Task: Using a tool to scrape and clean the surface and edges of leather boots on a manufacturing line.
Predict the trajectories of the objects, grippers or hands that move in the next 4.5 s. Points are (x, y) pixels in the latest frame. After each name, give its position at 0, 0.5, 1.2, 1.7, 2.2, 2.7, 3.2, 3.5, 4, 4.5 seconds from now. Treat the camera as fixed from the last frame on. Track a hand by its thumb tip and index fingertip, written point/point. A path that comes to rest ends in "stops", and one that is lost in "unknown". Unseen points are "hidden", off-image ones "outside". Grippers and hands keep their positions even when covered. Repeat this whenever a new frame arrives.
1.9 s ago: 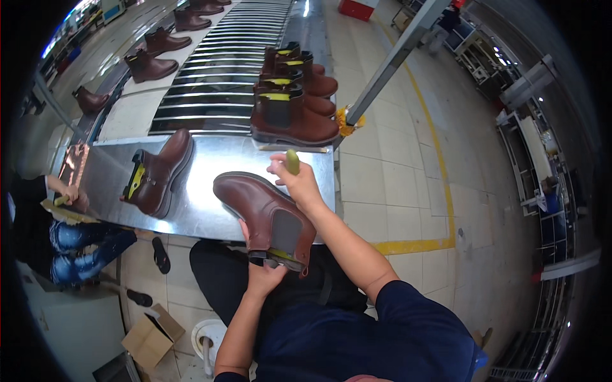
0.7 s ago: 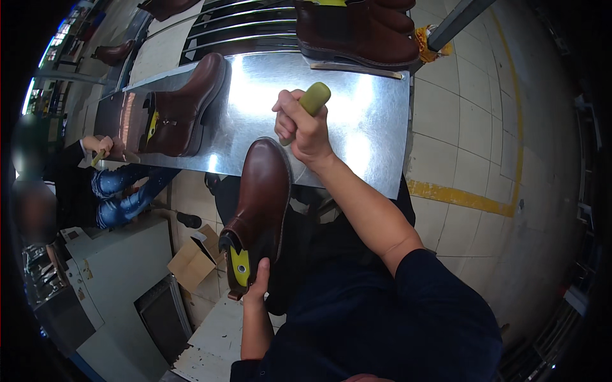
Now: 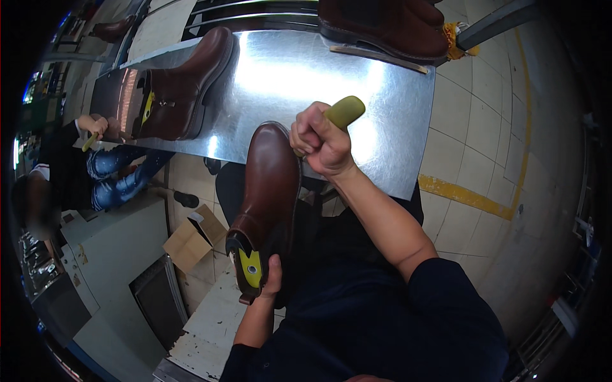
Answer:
olive-green scraping stick: (333, 120) (405, 135) (448, 113) (407, 74) (297, 79) (411, 45) (357, 62) (364, 65) (364, 63) (362, 69)
brown leather boot: (266, 204) (285, 161) (310, 160) (306, 171) (302, 176) (270, 222) outside outside outside outside
left hand: (269, 255)/(246, 235) (273, 204)/(251, 174) (262, 198)/(273, 177) (273, 199)/(286, 181) (270, 201)/(293, 181) (265, 235)/(234, 205) outside outside outside outside
right hand: (317, 110)/(305, 131) (399, 113)/(383, 122) (444, 86)/(431, 97) (382, 55)/(382, 73) (267, 93)/(285, 95) (385, 16)/(373, 28) (339, 41)/(333, 48) (342, 44)/(336, 51) (345, 49)/(336, 49) (336, 51)/(327, 53)

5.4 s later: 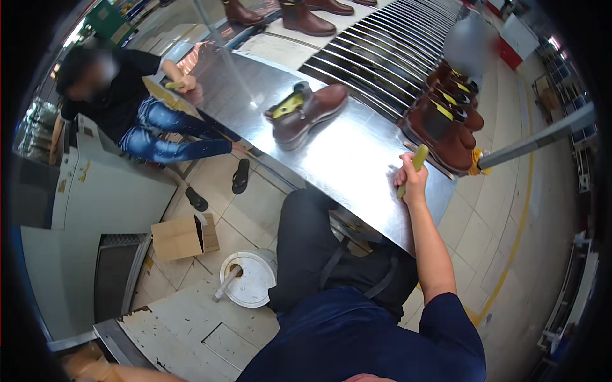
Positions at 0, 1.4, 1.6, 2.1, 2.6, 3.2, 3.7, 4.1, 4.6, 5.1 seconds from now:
olive-green scraping stick: (412, 170) (408, 166) (407, 167) (412, 188) (390, 172) (404, 193) (408, 196) (450, 208) (439, 199) (414, 172)
brown leather boot: (305, 113) (364, 169) (351, 198) (341, 230) (338, 232) (329, 233) (340, 227) (371, 211) (370, 212) (366, 205)
left hand: (70, 349)/(72, 356) (363, 191)/(368, 144) (346, 219)/(347, 181) (325, 239)/(325, 221) (327, 237)/(325, 222) (318, 244)/(322, 221) (328, 228)/(333, 213) (357, 221)/(373, 210) (360, 227)/(375, 215) (361, 231)/(380, 217)
right hand: (404, 156)/(401, 157) (400, 156)/(394, 159) (399, 156)/(393, 160) (407, 171)/(397, 179) (377, 166)/(375, 178) (402, 177)/(392, 190) (399, 187)/(393, 193) (448, 195)/(436, 202) (435, 188)/(426, 196) (400, 166)/(401, 175)

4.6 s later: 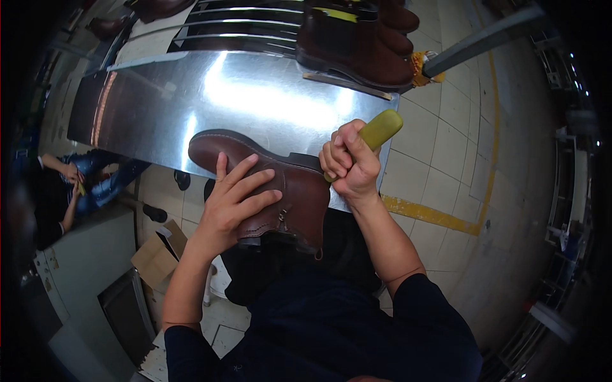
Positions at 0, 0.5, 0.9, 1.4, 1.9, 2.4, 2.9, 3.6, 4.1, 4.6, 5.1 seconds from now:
olive-green scraping stick: (364, 143) (310, 118) (246, 103) (301, 117) (304, 106) (310, 106) (365, 174) (383, 192) (357, 162) (345, 108) (346, 99)
brown leather boot: (271, 191) (265, 182) (262, 184) (248, 198) (248, 191) (251, 158) (278, 155) (260, 164) (263, 187) (266, 176) (194, 253)
left hand: (267, 212)/(277, 193) (274, 214)/(285, 194) (277, 214)/(287, 197) (259, 216)/(228, 193) (252, 201)/(229, 179) (242, 145)/(229, 136) (295, 127)/(260, 115) (175, 133)/(196, 112) (247, 237)/(216, 197) (242, 226)/(227, 185) (192, 263)/(174, 245)
right hand: (351, 129)/(343, 144) (286, 117)/(293, 129) (224, 100)/(236, 110) (278, 99)/(268, 88) (290, 81)/(281, 101) (302, 83)/(288, 104) (368, 159)/(349, 175) (394, 166)/(377, 159) (374, 136)/(356, 131) (333, 81)/(322, 90) (334, 75)/(332, 79)

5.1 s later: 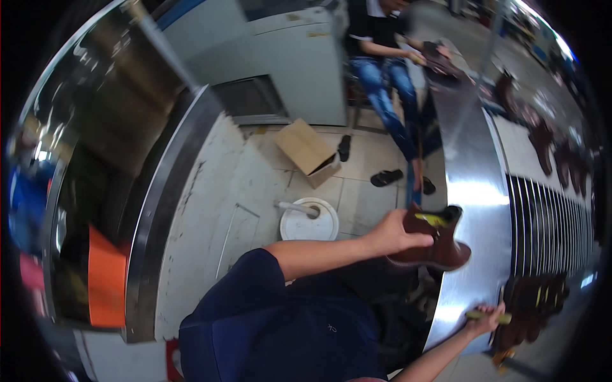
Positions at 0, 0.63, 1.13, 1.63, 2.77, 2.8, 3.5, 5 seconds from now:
olive-green scraping stick: (489, 316) (490, 311) (489, 333) (535, 318) (484, 311) (484, 315) (480, 305) (494, 338)
brown leather boot: (430, 241) (112, 148) hidden hidden hidden hidden hidden hidden
brown leather boot: hidden hidden hidden (521, 302) (468, 268) (467, 267) (437, 281) (471, 296)
left hand: (427, 240)/(428, 220) (116, 141)/(107, 155) (159, 109)/(143, 114) (288, 92)/(276, 79) (464, 276)/(474, 246) (461, 277)/(471, 249) (408, 283)/(435, 268) (449, 291)/(469, 297)
right hand: (503, 303)/(500, 303) (504, 298)/(501, 298) (496, 318)/(500, 312) (531, 309)/(536, 312) (494, 295)/(493, 284) (496, 303)/(495, 291) (496, 297)/(484, 295) (507, 328)/(496, 326)

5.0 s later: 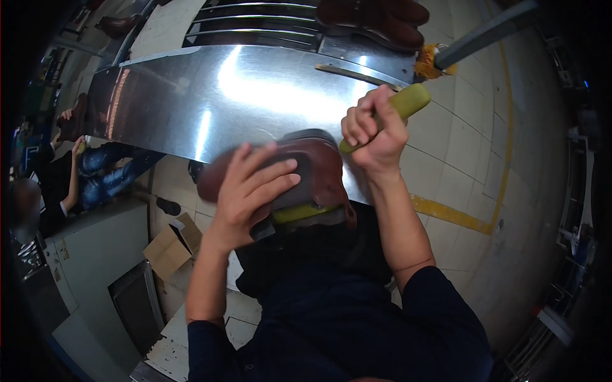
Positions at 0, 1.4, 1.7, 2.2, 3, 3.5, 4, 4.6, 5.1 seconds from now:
olive-green scraping stick: (387, 117) (223, 61) (385, 2) (306, 65) (382, 150) (358, 134) (303, 97) (348, 130) (360, 137)
brown leather boot: (285, 183) (281, 166) (258, 135) (253, 138) (246, 124) (245, 143) (239, 152) (238, 152) (248, 145)
left hand: (279, 199)/(293, 172) (294, 197)/(307, 175) (246, 116)/(245, 114) (225, 120)/(230, 113) (163, 100)/(175, 80) (148, 175)/(170, 130) (148, 138)/(193, 111) (144, 137)/(189, 111) (155, 162)/(168, 130)
right hand: (377, 89)/(365, 110) (198, 51)/(212, 61) outside (299, 42)/(285, 49) (381, 123)/(375, 113) (363, 107)/(361, 106) (289, 80)/(292, 82) (333, 107)/(329, 108) (361, 110)/(358, 111)

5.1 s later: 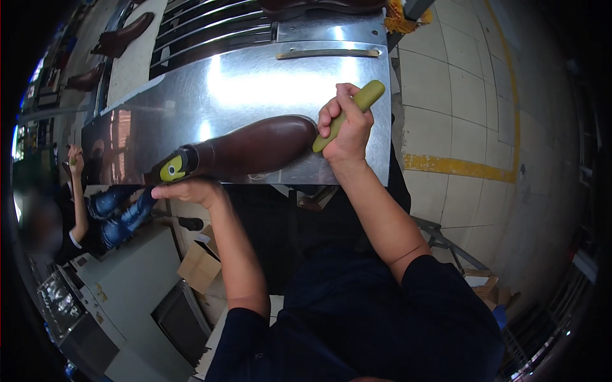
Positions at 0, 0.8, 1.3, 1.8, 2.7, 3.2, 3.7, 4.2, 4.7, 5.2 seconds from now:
olive-green scraping stick: (348, 116) (358, 114) (372, 122) (354, 82) (354, 120) (388, 92) (356, 67) (354, 60) (378, 64) outside
brown leather boot: (239, 151) (243, 156) (244, 142) (249, 153) (264, 163) (275, 175) (250, 184) outside hidden hidden
left hand: (152, 194)/(159, 158) (156, 197)/(173, 168) (161, 186)/(169, 153) (218, 192)/(193, 171) (242, 200)/(231, 182) (250, 211)/(256, 197) (258, 211)/(228, 192) outside outside outside
right hand: (341, 86)/(339, 88) (335, 94)/(336, 91) (351, 100)/(348, 98) (350, 54)/(335, 73) (363, 95)/(342, 116) (380, 67)/(371, 79) (343, 49)/(341, 57) (326, 50)/(331, 60) (355, 57)/(346, 47) outside

